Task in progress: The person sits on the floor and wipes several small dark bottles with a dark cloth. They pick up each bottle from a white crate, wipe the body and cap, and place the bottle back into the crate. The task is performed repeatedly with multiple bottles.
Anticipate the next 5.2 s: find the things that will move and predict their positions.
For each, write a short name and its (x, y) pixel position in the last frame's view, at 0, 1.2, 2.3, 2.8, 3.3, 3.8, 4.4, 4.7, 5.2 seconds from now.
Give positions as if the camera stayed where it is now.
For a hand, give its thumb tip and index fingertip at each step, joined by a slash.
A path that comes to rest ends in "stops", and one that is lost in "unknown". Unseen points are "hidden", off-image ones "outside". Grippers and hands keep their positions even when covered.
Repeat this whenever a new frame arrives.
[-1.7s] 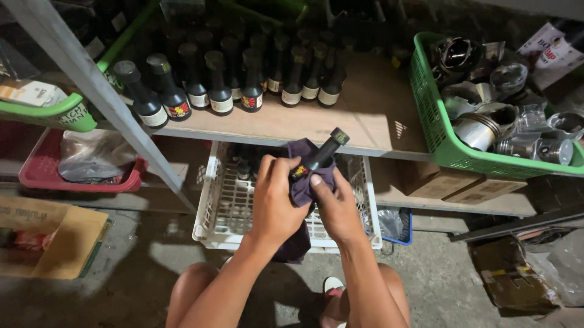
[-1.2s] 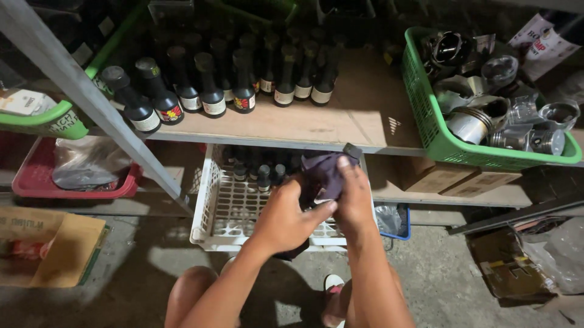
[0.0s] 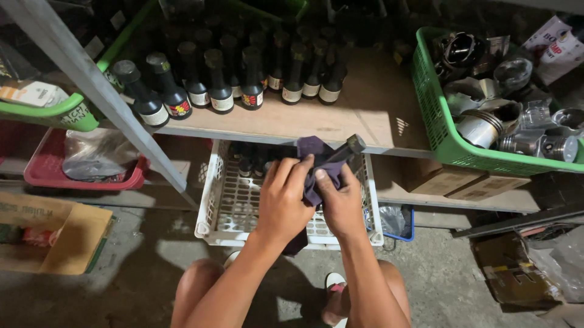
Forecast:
dark purple cloth: (316, 178) (299, 219) (309, 194) (302, 203) (303, 200) (303, 207) (315, 208) (335, 192) (345, 188)
small dark bottle: (330, 164) (322, 151) (294, 150) (298, 152) (287, 146) (289, 148) (317, 162) (323, 177) (328, 179)
left hand: (316, 175)/(314, 157) (323, 168)/(322, 160) (294, 159)/(298, 144) (304, 168)/(307, 139) (295, 157)/(293, 134) (302, 157)/(295, 137) (327, 181)/(313, 159) (337, 201)/(326, 172) (323, 206)/(330, 167)
right hand: (314, 170)/(315, 165) (316, 179)/(332, 149) (322, 182)/(339, 143) (317, 179)/(316, 169) (320, 174)/(307, 178) (316, 172)/(324, 164) (334, 168)/(324, 152) (338, 170)/(332, 168) (359, 162)/(342, 153)

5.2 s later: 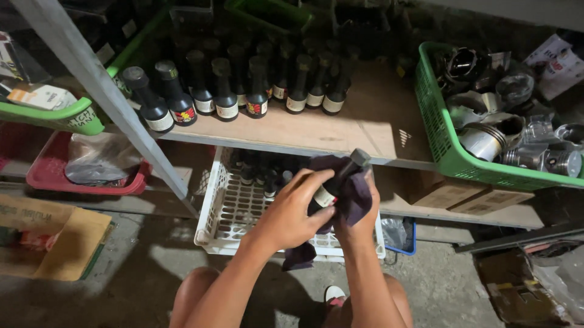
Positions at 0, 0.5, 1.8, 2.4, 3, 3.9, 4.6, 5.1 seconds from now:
dark purple cloth: (349, 196) (340, 187) (330, 201) (318, 205) (316, 220) (307, 213) (301, 188) (274, 162)
small dark bottle: (332, 187) (338, 183) (341, 169) (308, 175) (307, 174) (270, 189) hidden hidden
left hand: (327, 213)/(335, 175) (341, 209)/(324, 197) (331, 185)/(321, 174) (322, 177)/(326, 163) (311, 177)/(311, 166) (278, 201)/(277, 188) (263, 151)/(260, 150) (233, 116)/(193, 107)
right hand: (363, 171)/(347, 162) (364, 171)/(345, 170) (356, 176)/(337, 170) (334, 184)/(333, 154) (327, 182)/(321, 189) (331, 183)/(318, 188) (349, 167)/(327, 164) (321, 143)/(307, 120)

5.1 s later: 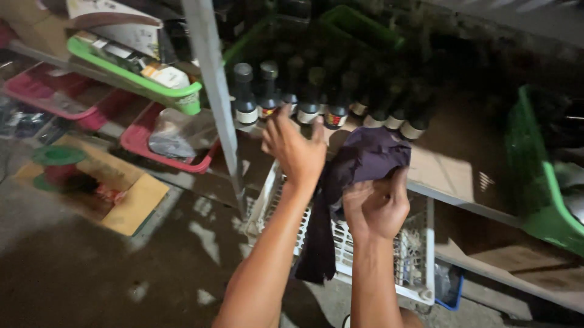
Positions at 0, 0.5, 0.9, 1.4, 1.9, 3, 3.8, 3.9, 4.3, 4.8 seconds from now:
dark purple cloth: (351, 173) (357, 176) (381, 209) (389, 288) (386, 298) outside outside outside outside outside
small dark bottle: (310, 100) (321, 117) (355, 214) (377, 308) (376, 310) outside outside outside outside outside
left hand: (320, 122)/(289, 107) (334, 135)/(310, 115) (371, 235)/(357, 212) outside outside outside outside outside outside outside
right hand: (405, 165)/(394, 140) (423, 168)/(395, 148) (386, 234)/(396, 186) (400, 297)/(386, 279) (394, 321)/(393, 293) outside/(424, 321) outside outside outside outside

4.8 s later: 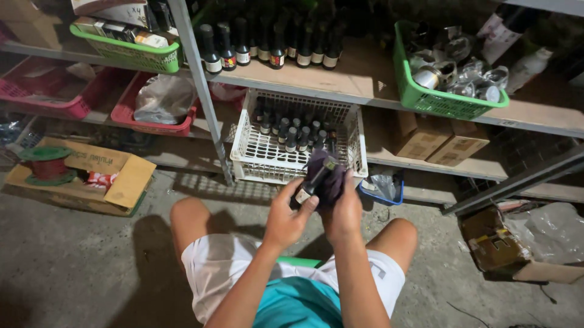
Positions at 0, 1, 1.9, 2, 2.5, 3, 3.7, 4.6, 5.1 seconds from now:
dark purple cloth: (328, 180) (310, 182) (309, 193) (308, 195) (310, 199) (307, 194) (312, 212) (338, 153) (346, 129)
small dark bottle: (310, 186) (307, 188) (309, 189) (314, 187) (308, 189) (303, 181) (304, 187) (325, 161) (337, 138)
left hand: (317, 200)/(309, 182) (309, 203)/(306, 179) (311, 217)/(313, 199) (316, 216)/(318, 196) (311, 203)/(314, 198) (306, 200)/(297, 176) (309, 205)/(303, 177) (327, 179)/(337, 138) (332, 168)/(344, 129)
right hand: (342, 153)/(327, 166) (315, 184)/(318, 167) (324, 186)/(321, 169) (329, 183)/(324, 168) (323, 193)/(321, 171) (320, 172)/(304, 172) (319, 200)/(310, 186) (355, 153)/(347, 135) (368, 134)/(363, 106)

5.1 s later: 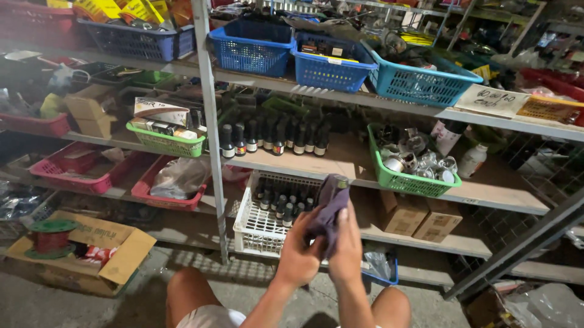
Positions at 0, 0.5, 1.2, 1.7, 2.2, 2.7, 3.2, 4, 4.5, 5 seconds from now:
dark purple cloth: (328, 211) (312, 237) (317, 213) (313, 220) (322, 225) (327, 232) (311, 241) (323, 258) (329, 257) (325, 266)
small dark bottle: (322, 219) (315, 212) (318, 197) (318, 207) (323, 216) (323, 222) (312, 209) (320, 213) (319, 221) (313, 224)
left hand: (320, 243)/(327, 211) (319, 237)/(312, 206) (312, 212)/(313, 194) (314, 236)/(318, 211) (327, 241)/(325, 214) (325, 243)/(327, 222) (304, 236)/(305, 200) (320, 234)/(317, 206) (322, 241)/(317, 211) (315, 245)/(312, 219)
right hand: (344, 215)/(341, 195) (329, 237)/(330, 212) (329, 206)/(325, 193) (319, 212)/(321, 196) (337, 212)/(327, 203) (346, 212)/(335, 202) (322, 216)/(314, 208) (331, 232)/(320, 231) (328, 238)/(318, 248) (326, 246)/(318, 246)

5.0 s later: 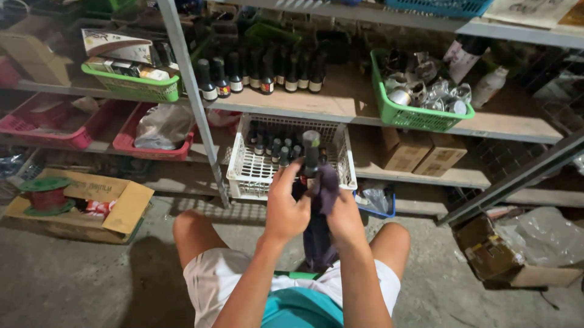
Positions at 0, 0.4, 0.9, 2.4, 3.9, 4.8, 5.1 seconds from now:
dark purple cloth: (322, 211) (319, 199) (348, 198) (350, 200) (328, 234) (327, 235) (325, 231)
small dark bottle: (308, 168) (319, 173) (323, 183) (311, 195) (295, 193) stops
left hand: (311, 190)/(306, 162) (312, 208)/(312, 163) (328, 203)/(313, 179) (324, 203)/(322, 175) (300, 192)/(317, 182) (311, 197)/(313, 179) (309, 195)/(312, 179)
right hand: (324, 190)/(315, 191) (319, 185)/(317, 181) (336, 192)/(334, 189) (346, 176)/(365, 166) (321, 192)/(321, 189) (318, 199)/(317, 193) (316, 193)/(317, 191)

